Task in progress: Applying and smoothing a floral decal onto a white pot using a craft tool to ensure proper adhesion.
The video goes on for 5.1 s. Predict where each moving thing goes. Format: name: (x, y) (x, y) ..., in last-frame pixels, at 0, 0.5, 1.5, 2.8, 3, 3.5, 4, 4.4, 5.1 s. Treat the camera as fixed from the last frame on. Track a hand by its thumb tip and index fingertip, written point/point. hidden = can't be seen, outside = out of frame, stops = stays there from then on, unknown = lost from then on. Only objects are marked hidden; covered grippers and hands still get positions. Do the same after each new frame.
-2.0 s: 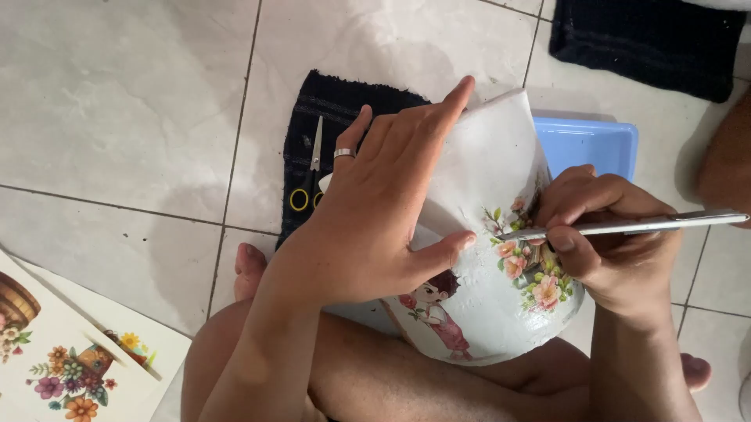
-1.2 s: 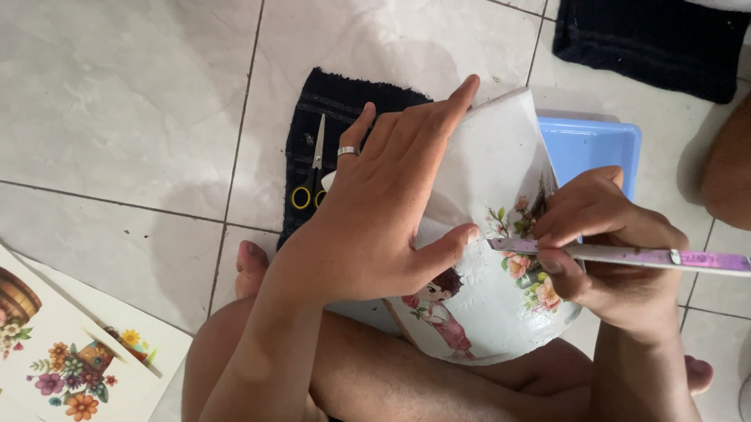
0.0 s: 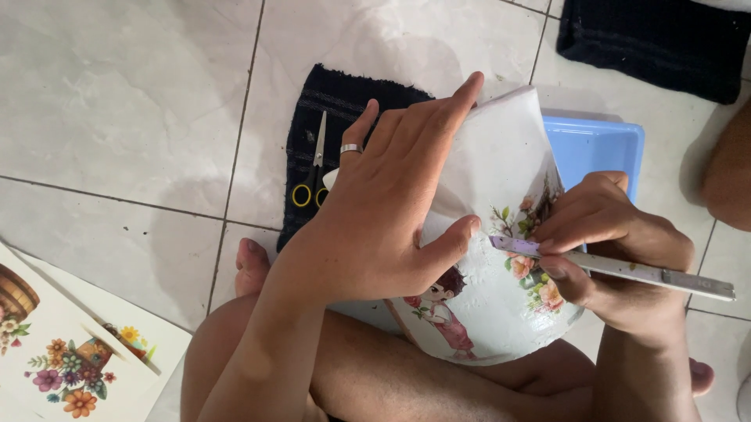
white pot with birdhouse and child decals: (474, 227) (474, 228) (477, 231) (476, 229) (480, 232) (468, 247) (466, 244) stops
silver craft knife: (613, 267) (615, 270) (623, 294) (598, 321) (671, 285) (641, 212) (626, 199) stops
left hand: (466, 224)/(471, 85) (474, 229)/(471, 86) (487, 241)/(477, 88) (493, 243)/(483, 65) (494, 230)/(487, 70) (482, 208)/(526, 100) (465, 238)/(537, 92) stops
right hand: (536, 271)/(555, 253) (538, 280)/(556, 261) (550, 278)/(574, 269) (529, 291)/(556, 285) (626, 281)/(641, 260) (555, 237)/(576, 222) (547, 222)/(568, 211) stops

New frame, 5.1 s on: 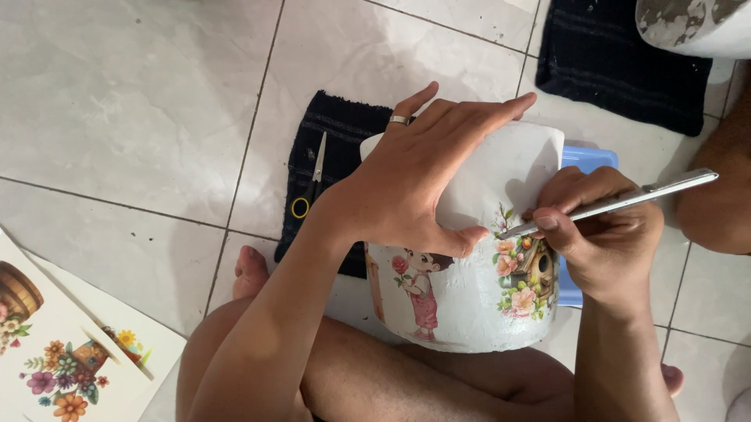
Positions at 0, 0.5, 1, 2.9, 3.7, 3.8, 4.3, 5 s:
white pot with birdhouse and child decals: (465, 237) (466, 237) (473, 239) (463, 351) stops
silver craft knife: (607, 205) (604, 208) (746, 260) hidden outside outside outside (586, 395)
left hand: (465, 243)/(522, 104) (463, 241)/(521, 102) (487, 236)/(535, 107) outside outside/(402, 409) (385, 382)/(393, 362) outside outside
right hand: (536, 222)/(561, 215) (531, 229)/(557, 217) (709, 243)/(720, 249) unknown

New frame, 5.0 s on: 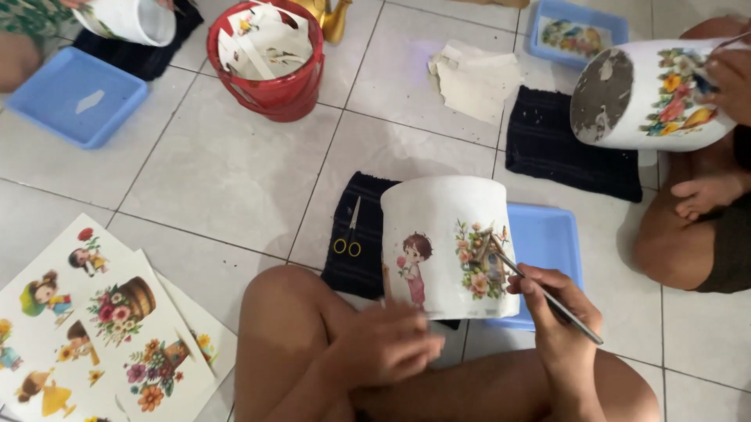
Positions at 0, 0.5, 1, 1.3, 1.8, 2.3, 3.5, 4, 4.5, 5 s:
white pot with birdhouse and child decals: (448, 247) (442, 239) (442, 235) stops
silver craft knife: (544, 292) (521, 282) (553, 279) (507, 291) (496, 289) (468, 298) (475, 301) (454, 295) (453, 298) (464, 301)
left hand: (432, 350)/(436, 345) (443, 268)/(451, 241) (445, 264)/(451, 243) (444, 263)/(450, 244) (442, 263)/(448, 242) (442, 261)/(448, 240) stops
right hand: (521, 286)/(522, 272) (500, 273)/(498, 268) (533, 263)/(536, 260) (479, 281)/(491, 273) (471, 279)/(479, 270) (456, 277)/(456, 274) (462, 284)/(468, 276) (453, 278)/(461, 269) (453, 281)/(458, 271) (455, 284)/(458, 277)

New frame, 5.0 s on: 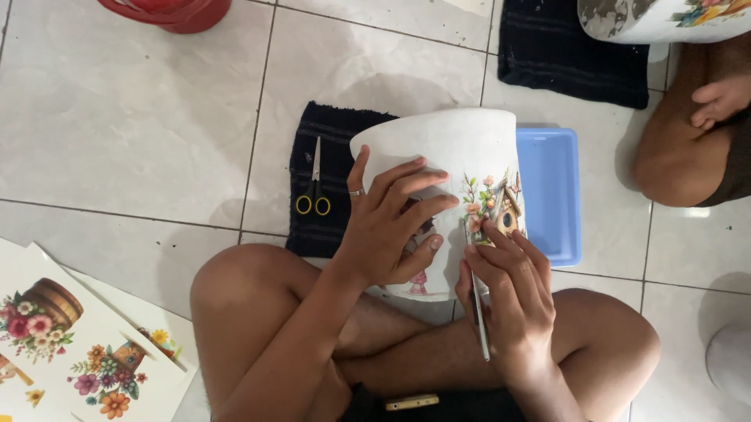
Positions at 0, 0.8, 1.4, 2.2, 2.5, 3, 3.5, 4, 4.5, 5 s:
silver craft knife: (476, 291) (503, 293) (521, 276) (485, 291) (482, 298) (525, 283) (546, 196) stops
right hand: (461, 265)/(468, 261) (477, 268)/(489, 268) (488, 266)/(503, 252) (467, 261)/(480, 258) (464, 266)/(477, 266) (496, 267)/(511, 255) (505, 213)/(514, 202) (502, 218)/(512, 205) (502, 215)/(513, 199) (501, 220)/(511, 206)

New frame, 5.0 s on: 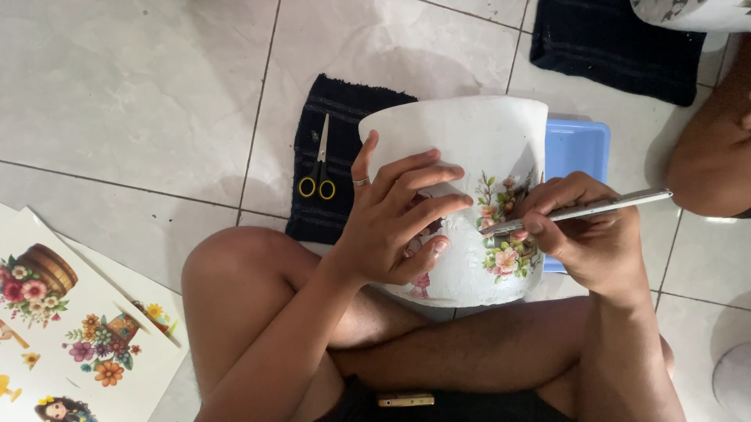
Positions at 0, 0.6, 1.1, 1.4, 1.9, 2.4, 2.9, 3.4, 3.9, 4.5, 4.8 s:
silver craft knife: (576, 211) (575, 215) (574, 215) (574, 213) (576, 211) (571, 213) (594, 214) (547, 301) (523, 303) (502, 314) (494, 316)
left hand: (448, 234)/(468, 206) (446, 235)/(467, 205) (446, 235)/(466, 205) (446, 235)/(466, 205) (447, 236)/(466, 199) (447, 237)/(466, 197) (447, 240)/(476, 199) (450, 249)/(462, 217) (460, 251)/(470, 233) stops
right hand: (527, 230)/(540, 216) (525, 231)/(540, 217) (524, 228)/(539, 214) (527, 224)/(542, 210) (530, 219)/(544, 207) (525, 223)/(536, 208) (548, 216)/(562, 209) (523, 277)/(543, 269) (497, 280)/(513, 272) (483, 282)/(495, 280) (478, 284)/(483, 287)

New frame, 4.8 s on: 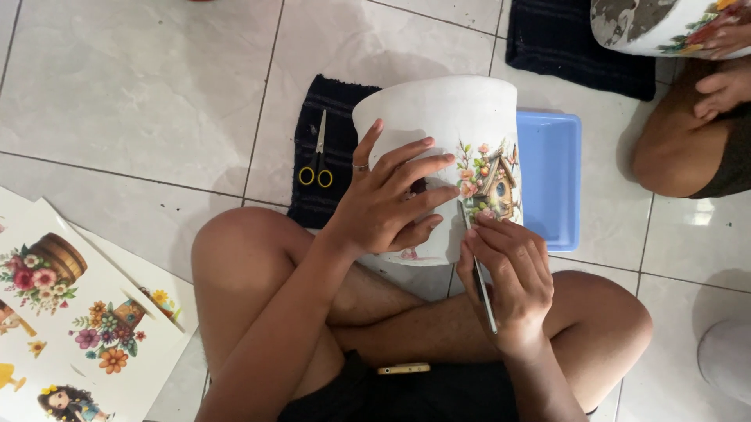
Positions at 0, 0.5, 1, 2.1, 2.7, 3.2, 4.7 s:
silver craft knife: (479, 267) (505, 262) (517, 255) (530, 246) (516, 259) (591, 216) (550, 193)
left hand: (446, 213)/(456, 195) (443, 212)/(453, 195) (441, 211)/(452, 195) (440, 213)/(451, 195) (439, 210)/(450, 192) (436, 208)/(451, 191) (438, 231)/(453, 210)
right hand: (463, 241)/(468, 240) (477, 253)/(486, 242) (483, 253)/(494, 246) (499, 251)/(509, 242) (484, 255)/(501, 248) (547, 219)/(554, 207) (508, 201)/(526, 197)

